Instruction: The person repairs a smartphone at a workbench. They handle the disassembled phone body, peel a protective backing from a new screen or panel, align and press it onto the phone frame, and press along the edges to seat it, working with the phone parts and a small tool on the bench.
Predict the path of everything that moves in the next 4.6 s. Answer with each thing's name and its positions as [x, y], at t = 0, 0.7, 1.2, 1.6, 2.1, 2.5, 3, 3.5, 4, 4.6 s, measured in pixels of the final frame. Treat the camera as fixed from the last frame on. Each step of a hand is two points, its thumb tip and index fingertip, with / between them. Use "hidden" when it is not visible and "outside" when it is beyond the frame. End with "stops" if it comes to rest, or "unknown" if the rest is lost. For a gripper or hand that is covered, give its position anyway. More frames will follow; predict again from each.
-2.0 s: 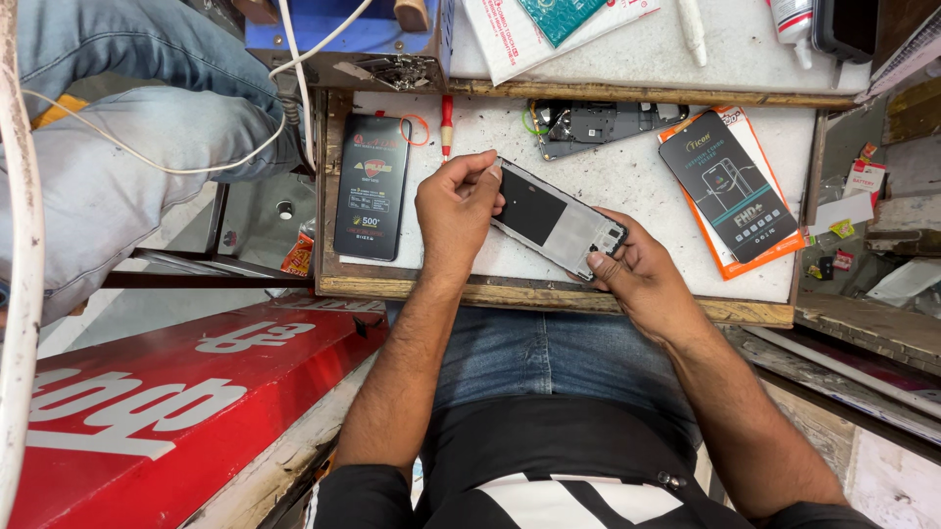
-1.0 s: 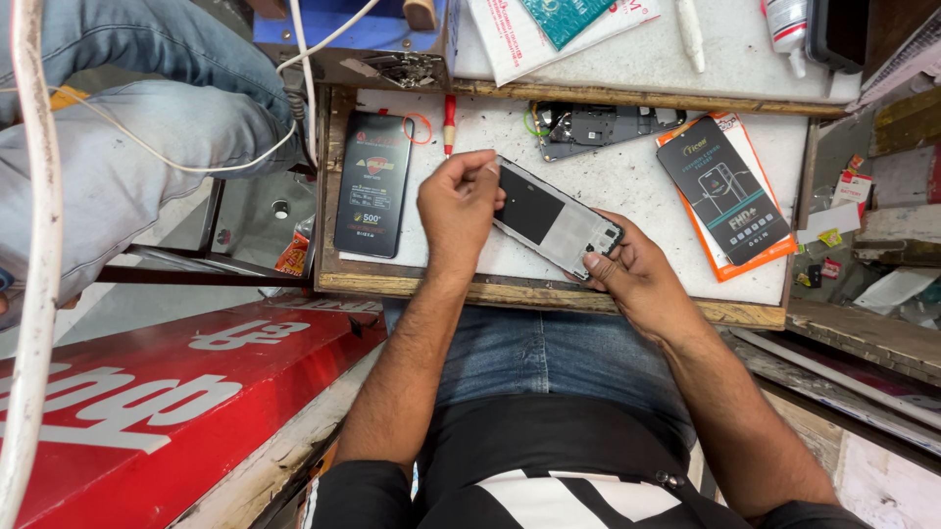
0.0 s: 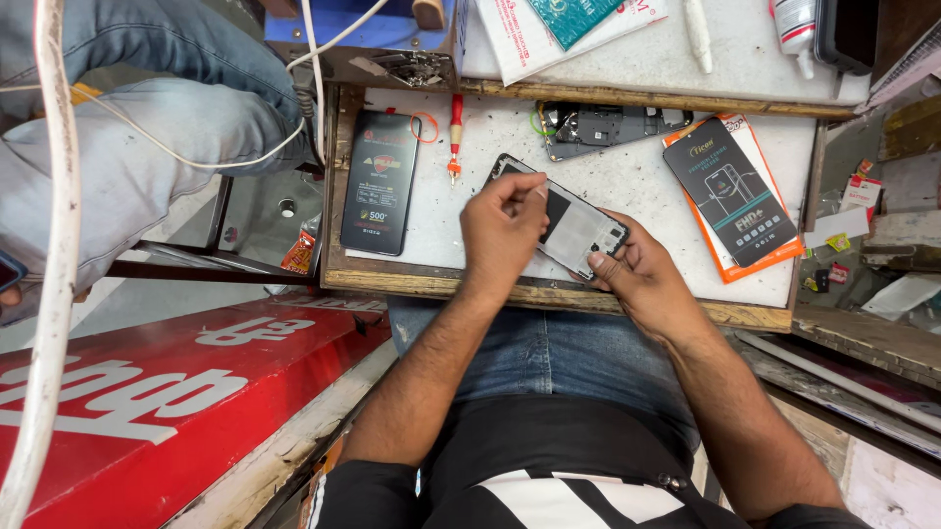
phone frame with black and silver interior: [559, 219] [562, 215] [546, 207] [551, 215] [549, 213] [560, 211] [557, 206] [539, 194] [559, 215] [555, 216]
small thin metal blade: [541, 190] [576, 213] [604, 231] [518, 180] [496, 158] [550, 185] [626, 243] [588, 210] hidden hidden
left hand: [540, 191]/[543, 178] [555, 201]/[559, 191] [587, 221]/[591, 210] [519, 173]/[521, 161] [498, 157]/[497, 147] [554, 183]/[555, 171] [618, 244]/[619, 232] [583, 210]/[586, 197] [523, 195]/[527, 189] [503, 159]/[497, 146]

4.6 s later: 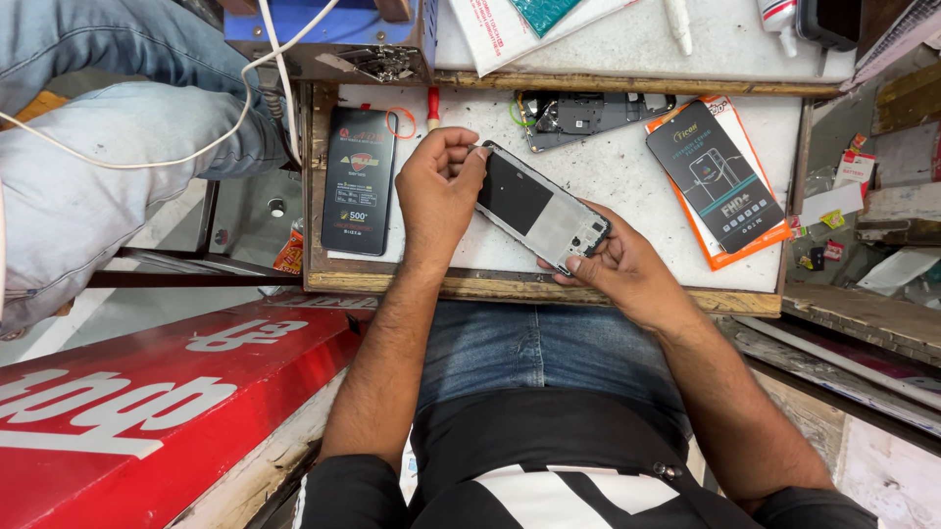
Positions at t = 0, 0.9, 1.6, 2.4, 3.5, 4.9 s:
small thin metal blade: hidden hidden hidden hidden [531, 161] [556, 202]
left hand: [483, 151]/[477, 138] [473, 157]/[475, 155] [475, 152]/[472, 142] [516, 170]/[510, 157] [530, 159]/[530, 150] [557, 203]/[562, 195]

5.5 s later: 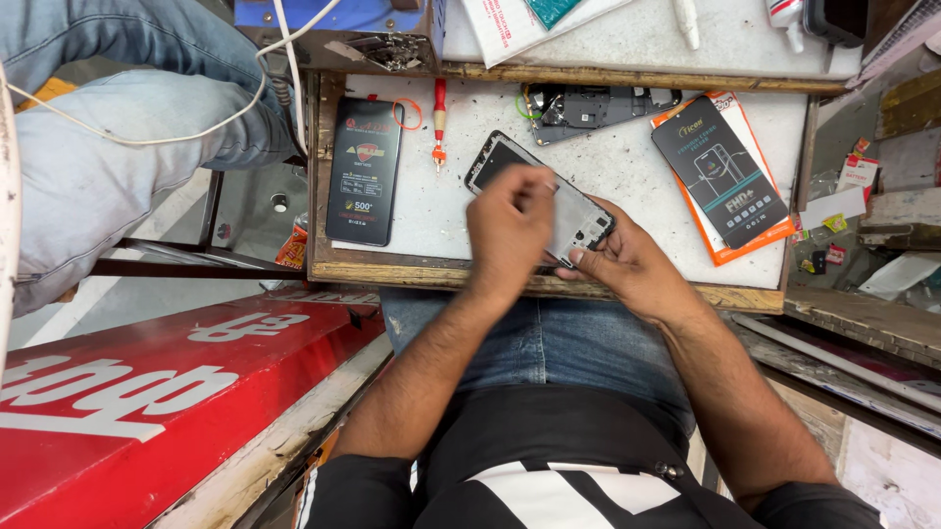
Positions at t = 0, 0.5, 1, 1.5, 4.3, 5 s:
phone frame with black and silver interior: [556, 206] [534, 194] [532, 190] [572, 193] [535, 180] [529, 180]
small thin metal blade: [551, 185] [527, 189] [503, 193] [478, 197] hidden hidden
left hand: [548, 182]/[552, 177] [605, 227]/[607, 217] [604, 219]/[611, 209] [479, 206]/[477, 182] [528, 199]/[529, 180] [521, 196]/[524, 179]
right hand: [575, 254]/[577, 199] [584, 253]/[573, 206] [583, 253]/[574, 221] [617, 236]/[614, 182] outside unknown

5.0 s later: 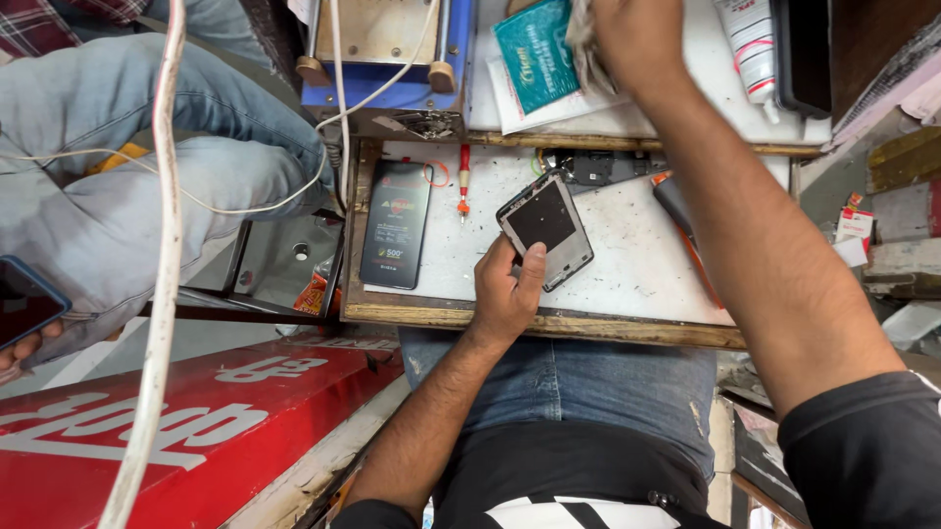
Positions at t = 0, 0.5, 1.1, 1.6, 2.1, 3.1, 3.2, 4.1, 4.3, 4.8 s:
phone frame with black and silver interior: [545, 232] [538, 231] [527, 226] [486, 201] [461, 222] [583, 242] [579, 237] [602, 226] stops
crumpled patterned cloth rag: [671, 59] [692, 85] [561, 277] [563, 261] [596, 211] [689, 73] stops
teal screen packaging box: [541, 54] [562, 83] [579, 90] stops
left hand: [538, 247]/[540, 231] [531, 248]/[534, 232] [531, 258]/[534, 229] [486, 229]/[483, 199] [448, 232]/[450, 205] [488, 252]/[484, 241] [499, 247]/[496, 228] [600, 189]/[596, 175] [609, 191]/[603, 176] [604, 188]/[604, 179]

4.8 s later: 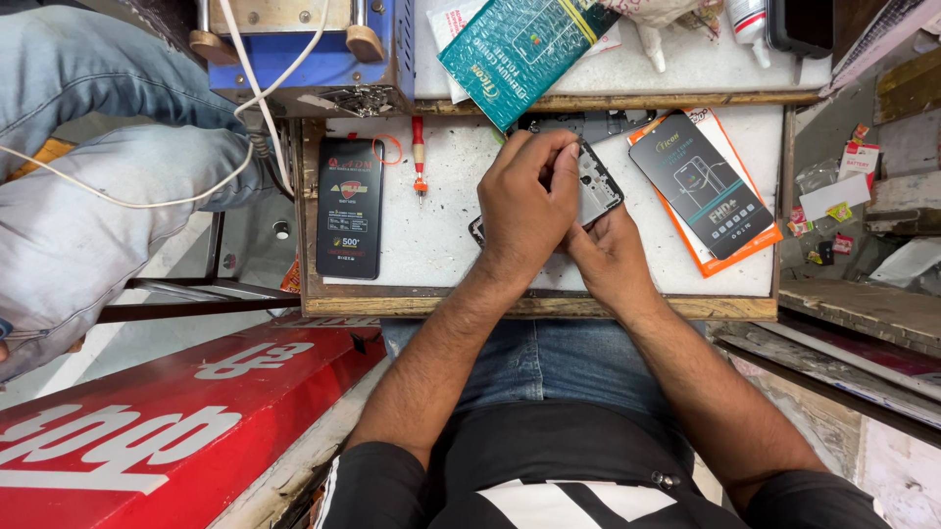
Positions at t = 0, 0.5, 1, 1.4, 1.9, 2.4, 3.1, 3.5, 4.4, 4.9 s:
phone frame with black and silver interior: [584, 190] [587, 192] [598, 193] [545, 196] [545, 197] [546, 197] [553, 195] [550, 198] [550, 206] [568, 209]
left hand: [573, 153]/[573, 142] [580, 160]/[583, 156] [591, 168]/[592, 166] [605, 189]/[604, 184] [610, 196]/[610, 192] [614, 205]/[611, 199] [603, 203]/[603, 200] [611, 198]/[611, 190] [552, 225]/[537, 214] [583, 236]/[564, 226]
right hand: [563, 221]/[570, 188] [561, 225]/[570, 189] [561, 230]/[572, 199] [565, 226]/[572, 196] [562, 225]/[569, 201] [567, 221]/[571, 205] [561, 223]/[569, 198] [559, 220]/[567, 193] [606, 193]/[609, 181] [618, 189]/[621, 186]

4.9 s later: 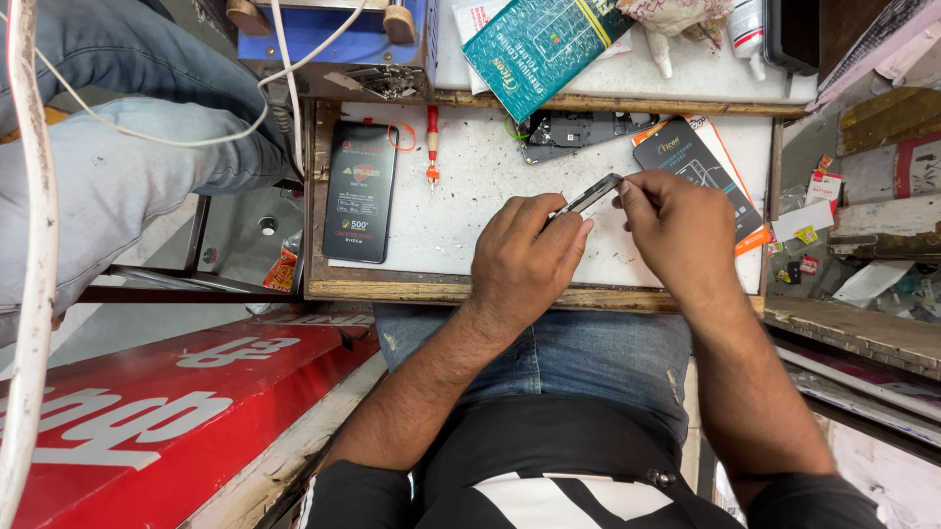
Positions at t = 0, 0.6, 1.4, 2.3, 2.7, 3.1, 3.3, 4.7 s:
phone frame with black and silver interior: [575, 204] [585, 216] [586, 212] [490, 210] stops
left hand: [589, 229]/[572, 218] [604, 242]/[586, 234] [580, 218]/[570, 206] [579, 201]/[573, 192] [579, 200]/[572, 190] [579, 190]/[570, 188] [577, 192]/[567, 193] [573, 197]/[569, 195]
right hand: [622, 188]/[624, 186] [632, 198]/[637, 199] [609, 220]/[605, 175] [560, 224]/[553, 209] [558, 224]/[551, 209] [561, 231]/[558, 215] stops

